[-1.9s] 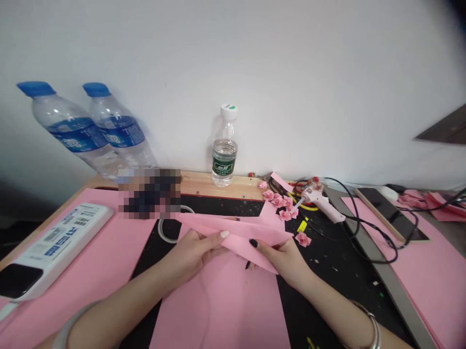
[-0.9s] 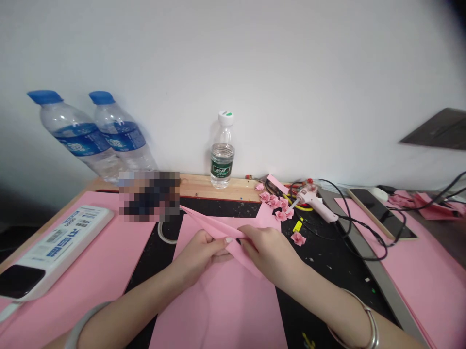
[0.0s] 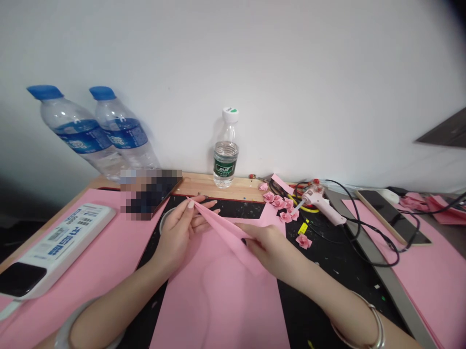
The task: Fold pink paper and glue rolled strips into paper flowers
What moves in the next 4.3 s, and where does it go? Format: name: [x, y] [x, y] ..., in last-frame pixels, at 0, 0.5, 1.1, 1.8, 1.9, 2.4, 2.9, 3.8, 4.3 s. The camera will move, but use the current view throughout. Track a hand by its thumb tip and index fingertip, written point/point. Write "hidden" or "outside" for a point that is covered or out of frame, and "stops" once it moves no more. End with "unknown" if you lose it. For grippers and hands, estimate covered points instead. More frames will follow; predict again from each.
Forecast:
left hand: [196, 201]/[204, 198] [202, 204]/[209, 205] [198, 201]/[205, 198] [222, 220]/[228, 218] [226, 226]/[231, 229] [222, 234]/[228, 229] [222, 230]/[229, 236] [203, 263]/[227, 249] [210, 266]/[230, 241]
right hand: [254, 240]/[223, 224] [256, 240]/[235, 243] [256, 243]/[256, 250] [254, 240]/[236, 246] [251, 238]/[242, 249] [260, 234]/[258, 242] [267, 234]/[261, 238] [248, 268]/[241, 232] [228, 280]/[227, 235]

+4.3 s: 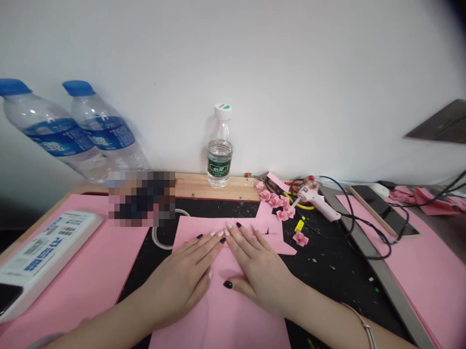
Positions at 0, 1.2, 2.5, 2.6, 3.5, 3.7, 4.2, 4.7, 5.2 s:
folded pink paper: [226, 245] [235, 243] [235, 239] [234, 239] [236, 253] [239, 248] [236, 261] [236, 271] [235, 226]
left hand: [207, 271]/[227, 244] [221, 249]/[226, 250] [228, 238]/[225, 247] [223, 237]/[223, 249] [197, 248]/[199, 260] [208, 246]/[208, 255] [216, 259]/[203, 264] [229, 272]/[220, 270] [235, 233]/[232, 253]
right hand: [226, 284]/[224, 237] [253, 251]/[242, 235] [238, 237]/[239, 243] [238, 237]/[238, 241] [271, 249]/[277, 257] [266, 253]/[268, 240] [256, 261]/[269, 267] [249, 270]/[267, 273] [269, 212]/[270, 208]

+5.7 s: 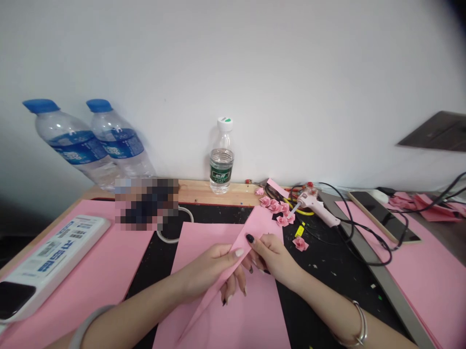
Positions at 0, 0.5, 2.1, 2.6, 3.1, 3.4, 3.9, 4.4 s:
red and yellow scissors: [297, 206] [297, 206] [297, 206] [297, 206] [296, 193] [308, 186] [311, 191] [317, 203]
pink hot glue gun: [314, 204] hidden [326, 201] [335, 214] [332, 219] stops
left hand: [246, 247]/[250, 269] [241, 241]/[245, 262] [240, 241]/[243, 260] [239, 241]/[243, 259] [238, 240]/[244, 259] [238, 241]/[243, 259] [238, 240]/[242, 258] [236, 238]/[242, 254]
right hand: [249, 236]/[260, 271] [296, 198]/[294, 202] [329, 212]/[329, 200] [334, 214]/[334, 206] [304, 196]/[298, 191] [329, 182]/[322, 184] unknown

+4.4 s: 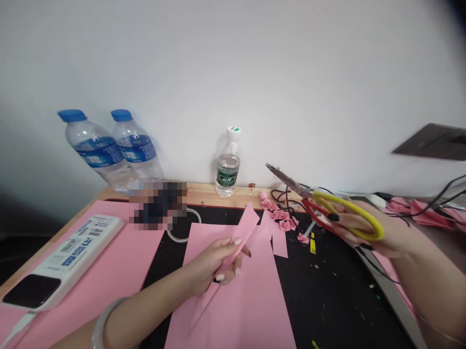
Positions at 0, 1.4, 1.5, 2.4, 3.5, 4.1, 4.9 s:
folded pink paper: [231, 254] [234, 232] [233, 230] [232, 231] [233, 227] [233, 229] [234, 231]
red and yellow scissors: [317, 202] [278, 254] [278, 255] [278, 258] stops
left hand: [243, 238]/[248, 253] [242, 229]/[232, 246] [241, 228]/[235, 244] [241, 230]/[234, 247] [237, 229]/[229, 245] [237, 230]/[229, 247] [239, 232]/[225, 249]
right hand: [329, 217]/[316, 208] [274, 282]/[283, 264] [273, 285]/[283, 265] [270, 282]/[283, 270] [276, 285]/[275, 272] [277, 286]/[272, 271] [263, 275]/[281, 279]

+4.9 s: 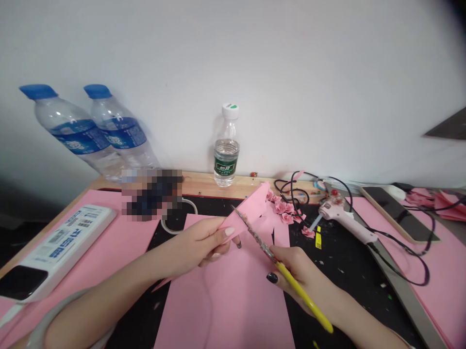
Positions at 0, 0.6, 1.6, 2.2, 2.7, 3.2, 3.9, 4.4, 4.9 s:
folded pink paper: [229, 226] [229, 232] [230, 227] [250, 269] [248, 244] [248, 249] [236, 216] [225, 207] [231, 211]
red and yellow scissors: [277, 262] [277, 267] [279, 221] [283, 228] stops
pink hot glue gun: [342, 215] [342, 215] [342, 215] [342, 215] [342, 215] [342, 215] [340, 209] [350, 201] [328, 211]
left hand: [235, 228]/[220, 245] [238, 233]/[232, 258] [240, 230]/[247, 217] [247, 273]/[245, 286] [232, 246]/[219, 260] [231, 246]/[225, 255] [219, 226]/[212, 243] [217, 225]/[220, 238] [221, 232]/[222, 242]
right hand: [261, 275]/[282, 278] [264, 296]/[276, 280] [281, 229]/[284, 222] [261, 269]/[263, 279] [285, 244]/[285, 255] [266, 253]/[259, 245] [335, 212]/[343, 197] [348, 213]/[357, 201] unknown

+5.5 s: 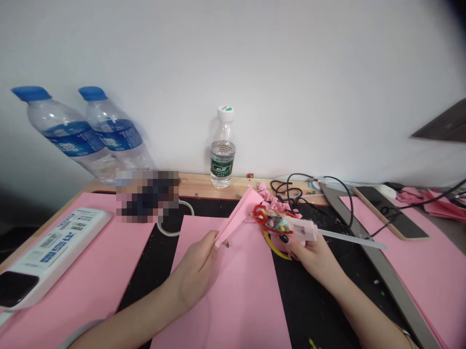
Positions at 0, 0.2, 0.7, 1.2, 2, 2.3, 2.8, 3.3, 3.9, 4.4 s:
right hand: [283, 236]/[276, 229] [282, 237]/[276, 230] [284, 236]/[275, 227] [285, 241]/[284, 243] [285, 241]/[282, 241] [284, 242]/[282, 242] [290, 232]/[285, 225] [290, 233]/[286, 229] [282, 241]/[278, 242] [280, 243]/[278, 242]

